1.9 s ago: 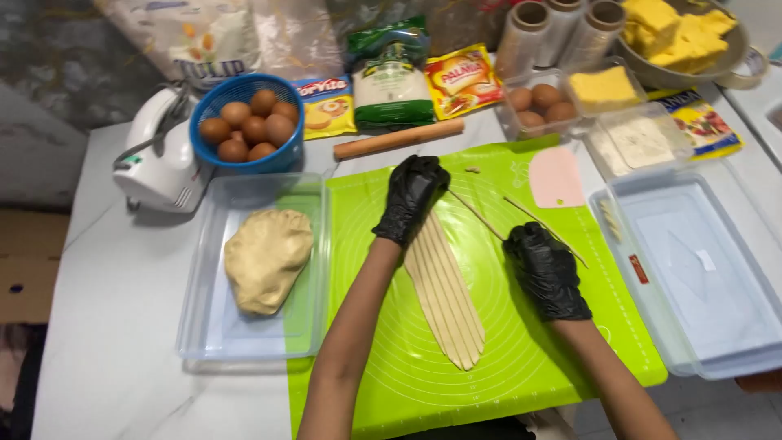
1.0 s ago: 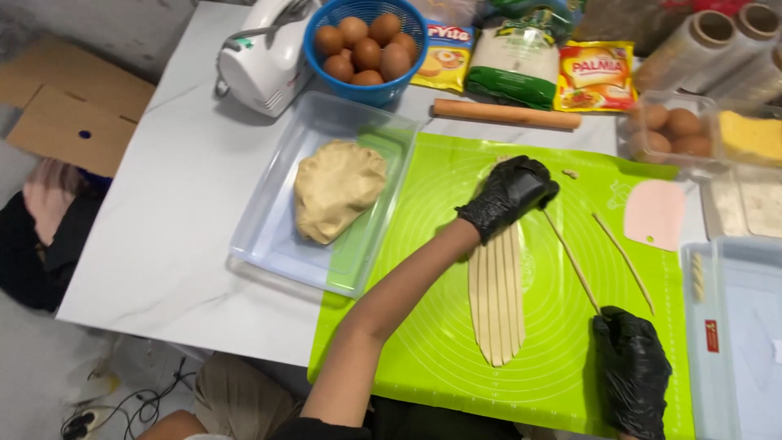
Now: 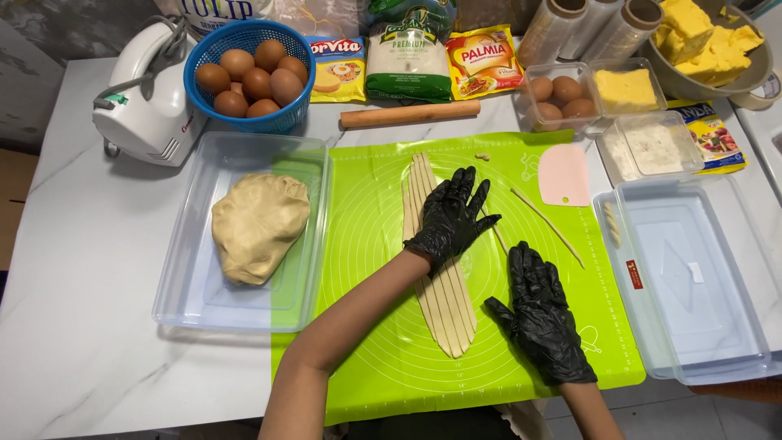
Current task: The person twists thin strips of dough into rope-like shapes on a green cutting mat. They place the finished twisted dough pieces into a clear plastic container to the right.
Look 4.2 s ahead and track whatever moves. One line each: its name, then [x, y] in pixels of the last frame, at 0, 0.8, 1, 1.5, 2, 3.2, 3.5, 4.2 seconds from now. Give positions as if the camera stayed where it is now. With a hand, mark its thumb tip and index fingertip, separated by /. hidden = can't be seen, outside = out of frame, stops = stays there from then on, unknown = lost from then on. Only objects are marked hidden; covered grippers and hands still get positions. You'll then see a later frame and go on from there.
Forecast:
left hand: [495, 220]/[487, 182] [486, 221]/[474, 183] [493, 229]/[477, 187] [483, 219]/[468, 178] [493, 225]/[477, 181] [499, 238]/[492, 195] [491, 232]/[485, 192] [468, 195]/[465, 160]
right hand: [489, 297]/[513, 248] [489, 317]/[510, 266] [491, 296]/[513, 247] [486, 311]/[511, 262] [466, 314]/[487, 258] [480, 301]/[506, 250] [475, 316]/[500, 262] [496, 328]/[523, 277]

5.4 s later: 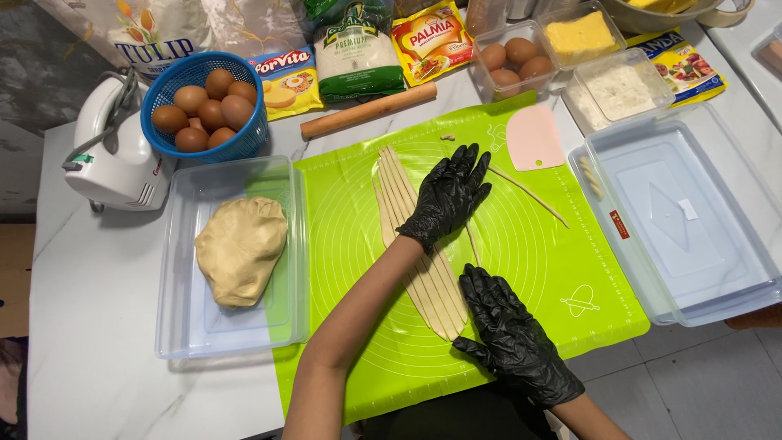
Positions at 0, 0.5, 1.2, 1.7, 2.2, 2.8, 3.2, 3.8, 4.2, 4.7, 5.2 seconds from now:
thin dough strip: [470, 238] [466, 223] [461, 226] [457, 221] [454, 218] [452, 212] [467, 183] [463, 167] [447, 170] [468, 168] [485, 171]
left hand: [485, 186]/[488, 153] [399, 160]/[420, 145] [454, 182]/[475, 160] [444, 151]/[468, 146] [494, 154]/[480, 163] [469, 165]/[469, 127] [488, 163]/[481, 107] [495, 141]/[480, 100] [485, 132]/[469, 96] [470, 142]/[434, 65] [472, 152]/[461, 84]
right hand: [456, 338]/[463, 281] [497, 314]/[515, 262] [459, 323]/[458, 277] [466, 298]/[461, 261] [461, 282]/[454, 260] [459, 265]/[458, 255] [486, 180]/[490, 165] [479, 141]/[493, 112] [477, 166]/[493, 131] [450, 182]/[465, 163] [502, 184]/[498, 174]

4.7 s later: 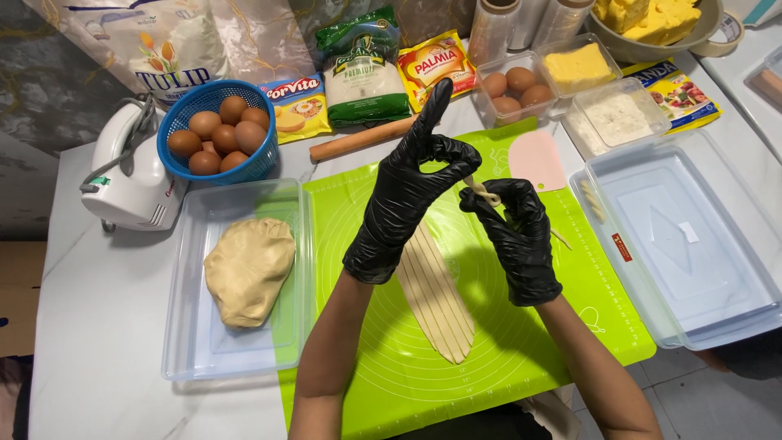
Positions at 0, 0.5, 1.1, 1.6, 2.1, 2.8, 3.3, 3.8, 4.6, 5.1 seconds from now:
thin dough strip: [481, 192] [497, 194] [500, 213] [489, 229] [487, 229] [493, 231] [493, 232] [498, 231] [494, 228] [490, 228]
left hand: [482, 166]/[448, 96] [483, 175]/[472, 112] [483, 211]/[489, 155] [468, 232]/[489, 190] [469, 239]/[487, 187] [471, 239]/[486, 192] [475, 235]/[485, 198] [483, 223]/[487, 202] [468, 218]/[473, 194] [463, 223]/[468, 196]
right hand: [461, 204]/[476, 186] [511, 206]/[507, 196] [519, 223]/[517, 220] [509, 237]/[517, 226] [509, 235]/[516, 229] [519, 235]/[522, 227] [519, 237]/[525, 219] [524, 234]/[520, 224] [518, 238]/[518, 226] [533, 200]/[552, 204]

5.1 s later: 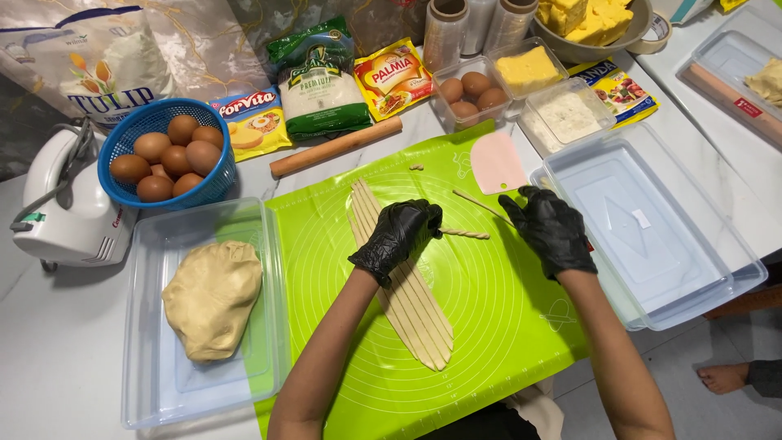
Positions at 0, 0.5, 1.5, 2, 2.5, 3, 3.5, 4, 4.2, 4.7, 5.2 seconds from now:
thin dough strip: [464, 233] [465, 235] [445, 232] [454, 232] [461, 232] [473, 237] [473, 237] [473, 237] [473, 237] [472, 232] [479, 233]
pink dough scraper: [497, 163] [490, 157] [460, 206] [453, 204] [458, 164] [496, 155] [506, 164] stops
left hand: [437, 230]/[439, 202] [444, 235]/[441, 209] [444, 218]/[440, 221] [446, 233]/[434, 223] [439, 236]/[437, 220] [427, 217]/[425, 199] [423, 187]/[417, 174] [432, 157]/[429, 166] [429, 164]/[430, 163] [458, 216]/[458, 204] [475, 216]/[467, 220]
right hand: [503, 203]/[521, 205] [472, 159]/[501, 153] [460, 213]/[476, 175] [451, 219]/[468, 178] [458, 169]/[482, 145] [500, 146]/[523, 122] [493, 208]/[491, 181] [508, 226]/[497, 208] [501, 230]/[498, 216] [491, 243]/[491, 230] [494, 241]/[495, 227]

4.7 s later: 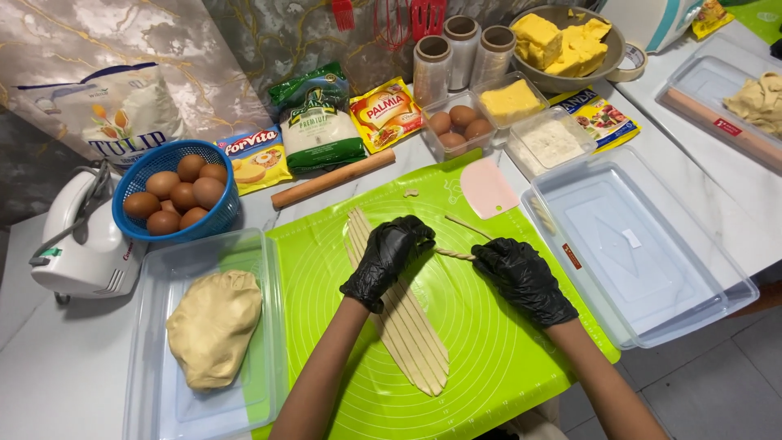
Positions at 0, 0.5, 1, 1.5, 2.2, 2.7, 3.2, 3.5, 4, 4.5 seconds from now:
thin dough strip: [455, 254] [460, 255] [607, 248] [556, 197] [557, 211] [545, 208] [550, 212] stops
left hand: [437, 239]/[439, 228] [452, 239]/[447, 243] [437, 255]/[413, 218] stops
right hand: [474, 264]/[474, 252] [477, 262]/[479, 250] [634, 242]/[630, 232] [567, 204]/[573, 192] [574, 207]/[571, 195] [555, 217]/[547, 199] [563, 218]/[552, 200] [563, 220]/[552, 203] [562, 215]/[548, 197] [559, 218]/[546, 199]

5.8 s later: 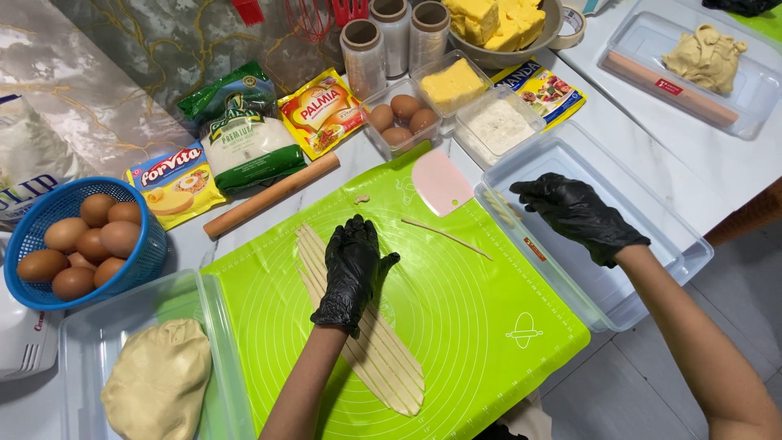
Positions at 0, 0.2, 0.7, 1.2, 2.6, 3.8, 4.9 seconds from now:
thin dough strip: [448, 237] [448, 237] [448, 237] [448, 237] [448, 237] [442, 236] [420, 274]
left hand: [399, 259]/[369, 225] [399, 259]/[368, 225] [398, 258]/[368, 228] [398, 259]/[367, 226] [398, 257]/[368, 226] [380, 228]/[367, 212] [361, 231]/[363, 237]
right hand: [531, 202]/[515, 186] [521, 214]/[504, 199] [527, 200]/[510, 184] [518, 205]/[503, 188] [531, 205]/[513, 184] [479, 287]/[478, 258] [469, 308]/[471, 300]

